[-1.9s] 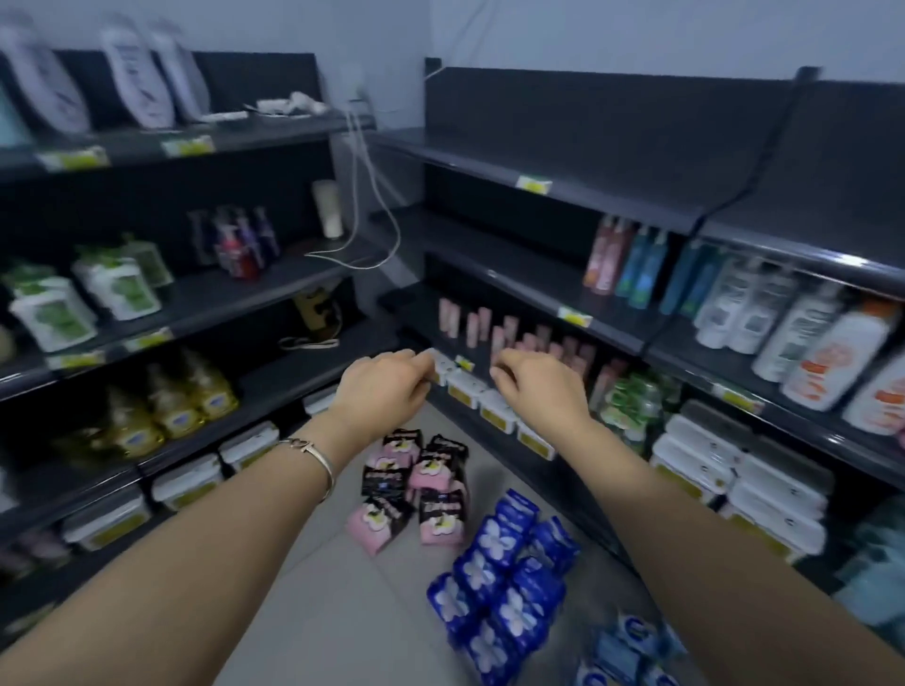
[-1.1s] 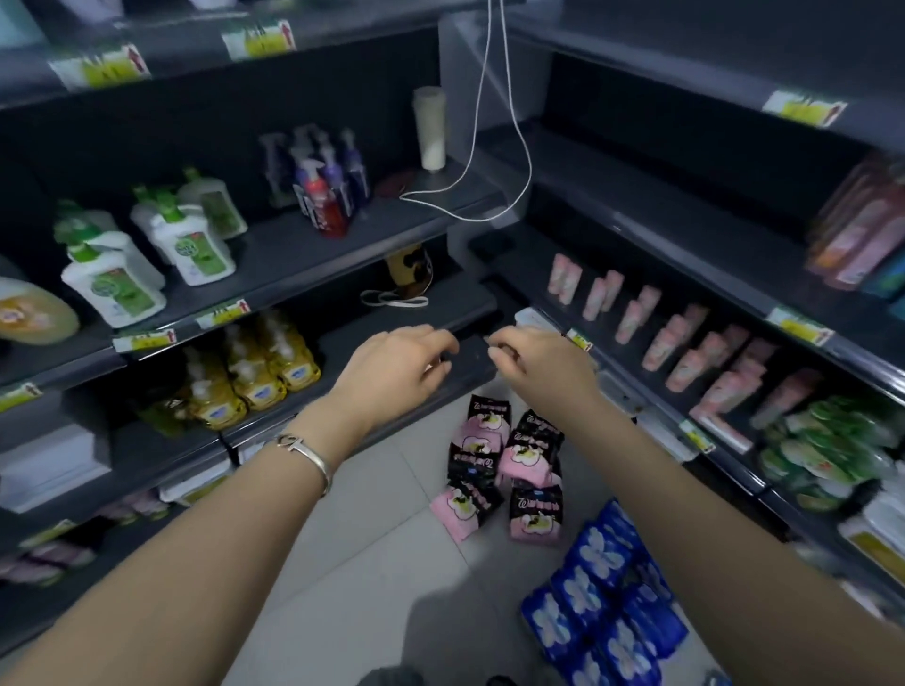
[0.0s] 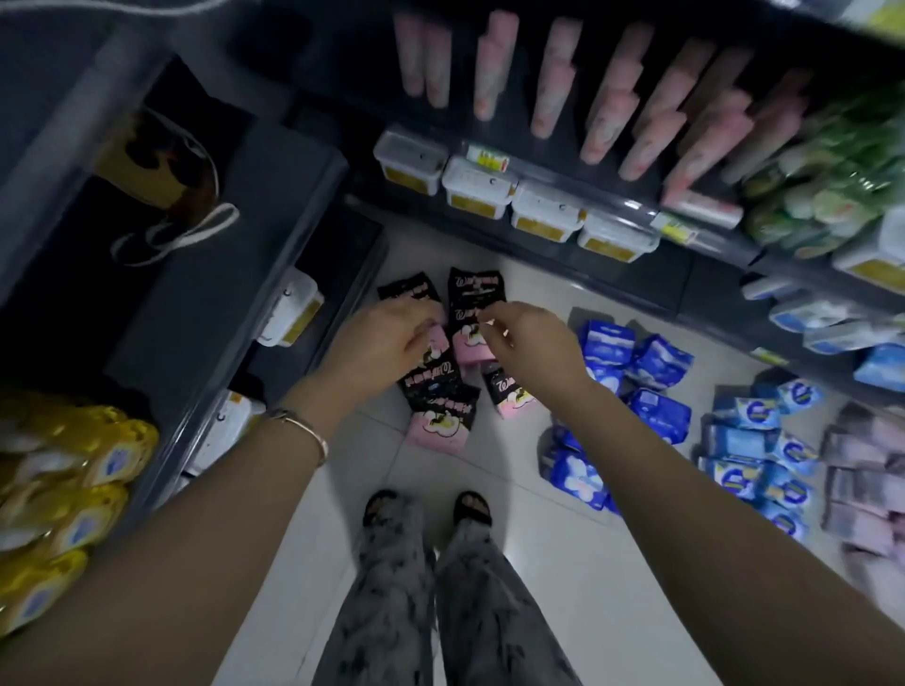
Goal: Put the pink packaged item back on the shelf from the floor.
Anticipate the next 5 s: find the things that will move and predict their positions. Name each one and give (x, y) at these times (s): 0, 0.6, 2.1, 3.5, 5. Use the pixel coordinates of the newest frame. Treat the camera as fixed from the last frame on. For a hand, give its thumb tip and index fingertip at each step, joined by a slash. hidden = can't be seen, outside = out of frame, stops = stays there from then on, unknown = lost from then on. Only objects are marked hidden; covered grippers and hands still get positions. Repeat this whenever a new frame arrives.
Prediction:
pink and black sanitary pack: (430, 366) (430, 366) (437, 354) (456, 177) hidden
pink and black sanitary pack: (474, 330) (474, 330) (480, 328) (556, 164) hidden
left hand: (422, 329)/(433, 315) (420, 374)/(427, 365) (434, 346)/(422, 322) (455, 138)/(424, 75) unknown
right hand: (487, 320)/(481, 315) (452, 368)/(448, 368) (483, 334)/(501, 327) (539, 161)/(607, 148) unknown

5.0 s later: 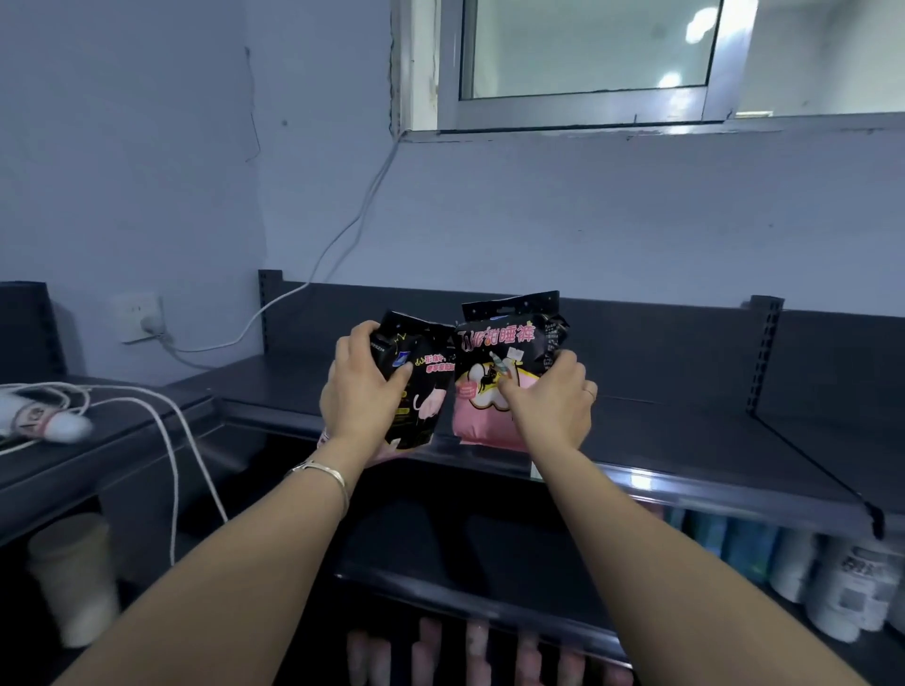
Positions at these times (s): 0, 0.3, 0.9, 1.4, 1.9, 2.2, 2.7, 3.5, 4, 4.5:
pink and black sanitary pack: (410, 385) (406, 355) (410, 364) (430, 377) (433, 388) (419, 367) (404, 350) (408, 343) stops
pink and black sanitary pack: (505, 372) (484, 358) (461, 349) (477, 356) (481, 356) (477, 356) (478, 358) (476, 350) stops
left hand: (405, 360)/(372, 325) (407, 339)/(384, 309) (437, 346)/(422, 327) (426, 356)/(408, 355) (441, 359)/(419, 359) (413, 342)/(402, 344) (412, 371)/(375, 333) (428, 384)/(424, 353) (418, 380)/(416, 362) (416, 375)/(409, 361)
right hand: (505, 376)/(553, 365) (488, 366)/(531, 360) (463, 353)/(495, 351) (486, 359)/(522, 352) (489, 359)/(521, 356) (486, 358)/(516, 355) (498, 367)/(525, 365) (505, 370)/(522, 361) (491, 377)/(510, 351) (492, 377)/(508, 364)

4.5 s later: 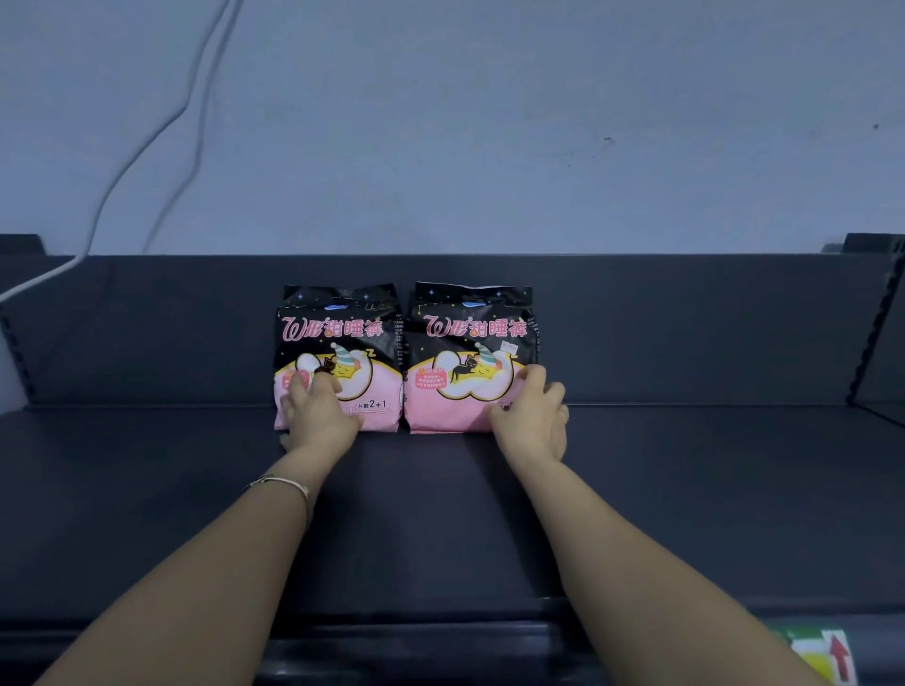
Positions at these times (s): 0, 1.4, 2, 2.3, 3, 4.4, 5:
pink and black sanitary pack: (339, 359) (390, 406) stops
pink and black sanitary pack: (470, 359) (451, 323) stops
left hand: (358, 417)/(338, 390) outside unknown
right hand: (504, 405)/(525, 377) outside unknown

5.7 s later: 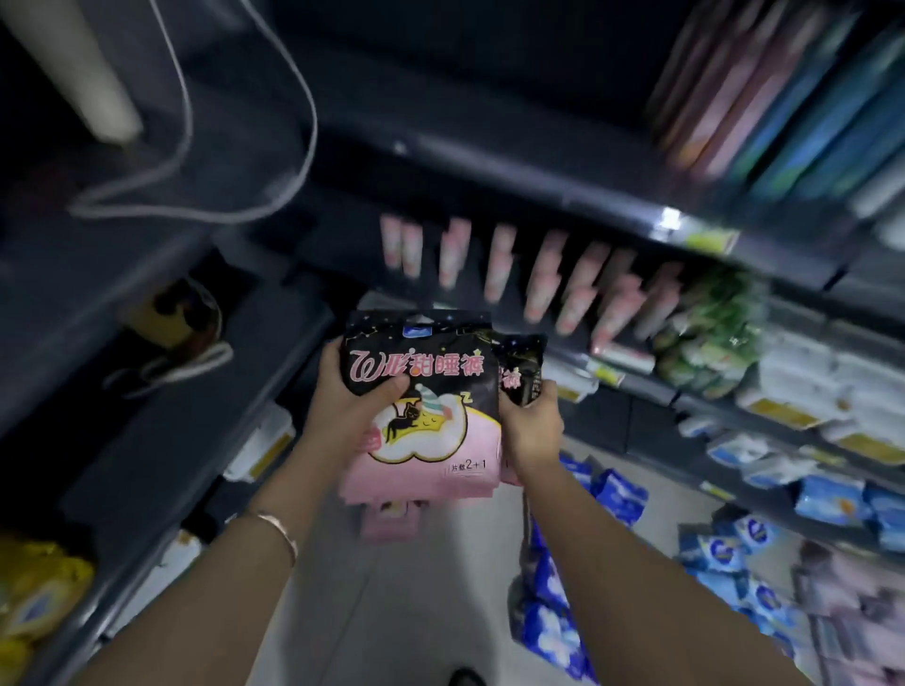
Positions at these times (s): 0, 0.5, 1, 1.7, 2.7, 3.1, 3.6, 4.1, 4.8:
pink and black sanitary pack: (421, 407) (415, 1) outside outside outside outside outside outside outside
pink and black sanitary pack: (515, 396) (610, 138) outside outside outside outside outside outside outside
left hand: (403, 378)/(364, 334) outside outside outside outside outside outside outside outside
right hand: (490, 385)/(517, 387) (582, 93)/(617, 123) outside outside outside outside outside outside outside

